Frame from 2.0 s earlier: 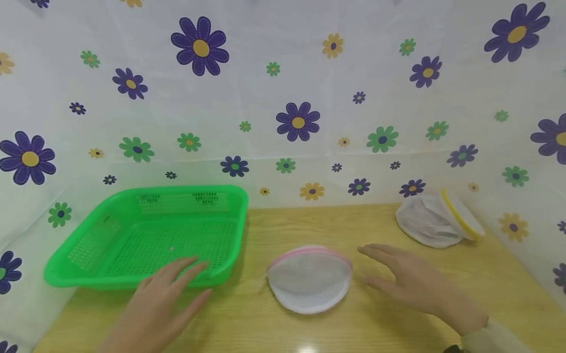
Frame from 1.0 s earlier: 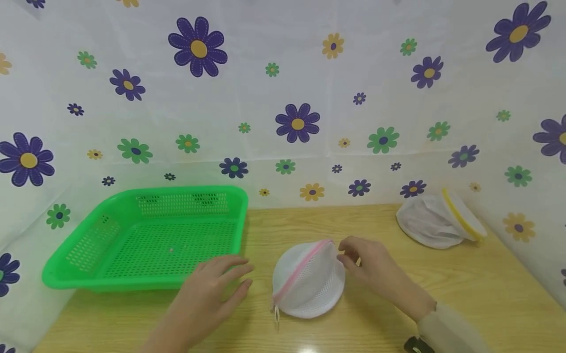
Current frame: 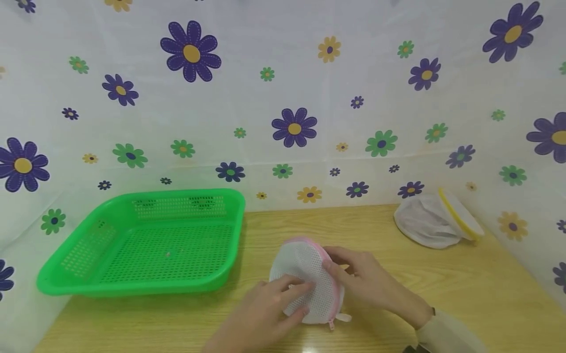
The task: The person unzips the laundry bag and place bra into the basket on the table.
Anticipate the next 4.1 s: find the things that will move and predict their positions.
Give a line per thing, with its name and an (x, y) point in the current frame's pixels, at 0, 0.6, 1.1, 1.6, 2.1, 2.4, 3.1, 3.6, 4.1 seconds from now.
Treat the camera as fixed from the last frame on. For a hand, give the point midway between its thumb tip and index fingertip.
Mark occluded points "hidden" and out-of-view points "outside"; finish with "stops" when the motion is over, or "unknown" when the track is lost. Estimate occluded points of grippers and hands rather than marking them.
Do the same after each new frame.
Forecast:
left hand: (301, 290) (301, 289) (305, 280) (307, 272) stops
right hand: (309, 252) (307, 246) (308, 243) (319, 252) (325, 289) (323, 293) (323, 292) (328, 287) (329, 281)

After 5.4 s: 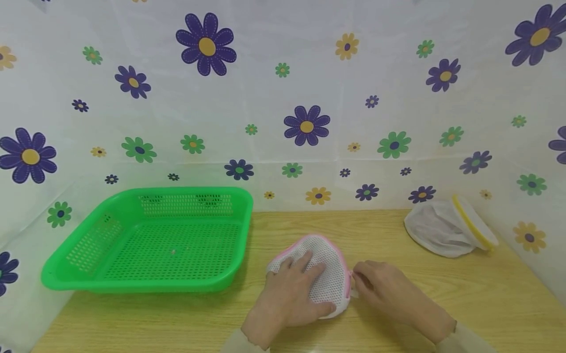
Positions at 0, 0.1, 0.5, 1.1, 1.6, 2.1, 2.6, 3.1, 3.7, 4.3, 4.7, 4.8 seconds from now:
right hand: (340, 272) (340, 272) (339, 269) (339, 267) (339, 268) (339, 267) (339, 266) (340, 266) (340, 273) (333, 291) (330, 291) (327, 290)

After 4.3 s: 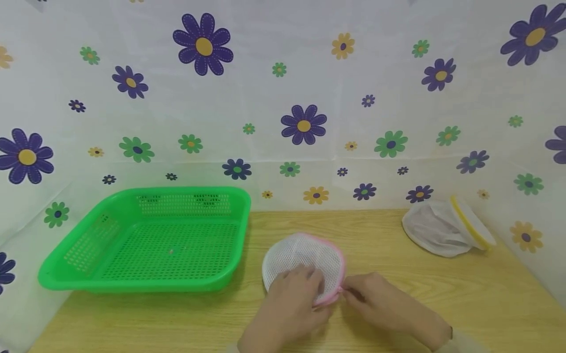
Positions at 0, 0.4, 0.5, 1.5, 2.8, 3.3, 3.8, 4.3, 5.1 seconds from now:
left hand: (313, 292) (311, 290) (310, 287) (303, 286) (299, 284) (302, 286) (298, 288) (297, 288) (294, 285)
right hand: (330, 290) (327, 290) (325, 289) (324, 285) (315, 288) (318, 288) (320, 284) (321, 283) (326, 281)

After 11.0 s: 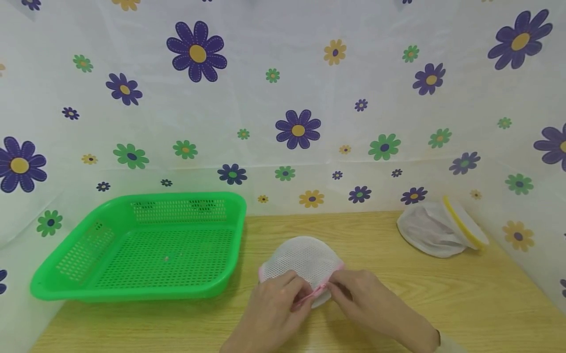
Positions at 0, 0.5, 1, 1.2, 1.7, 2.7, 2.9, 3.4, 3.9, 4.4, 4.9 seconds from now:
left hand: (301, 289) (299, 290) (298, 291) (298, 291) (298, 291) (292, 286) (291, 285) (286, 282) (285, 280) stops
right hand: (317, 282) (321, 280) (322, 278) (322, 278) (325, 278) (325, 272) (325, 272) (328, 270) (332, 269) stops

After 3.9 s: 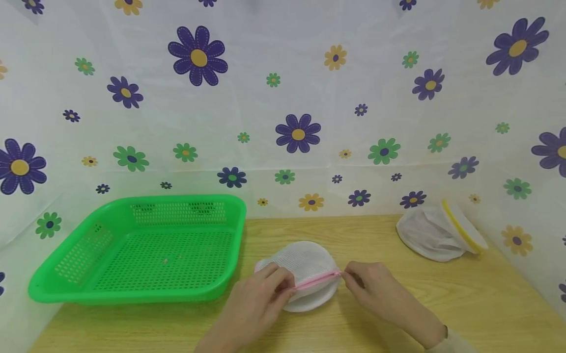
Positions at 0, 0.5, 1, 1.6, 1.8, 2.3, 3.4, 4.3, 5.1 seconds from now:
white mesh laundry bag with pink zipper: (299, 276) (299, 276) (299, 276) (300, 277) (300, 277) (305, 276) (319, 282) (312, 284) (323, 294)
pale pink bra: hidden hidden hidden hidden hidden (310, 292) (326, 292) (327, 289) (335, 298)
left hand: (284, 284) (282, 281) (281, 281) (285, 282) (286, 282) (276, 281) (289, 255) (270, 263) (285, 286)
right hand: (331, 272) (333, 272) (334, 271) (335, 276) (336, 277) (334, 271) (312, 286) (321, 280) (326, 275)

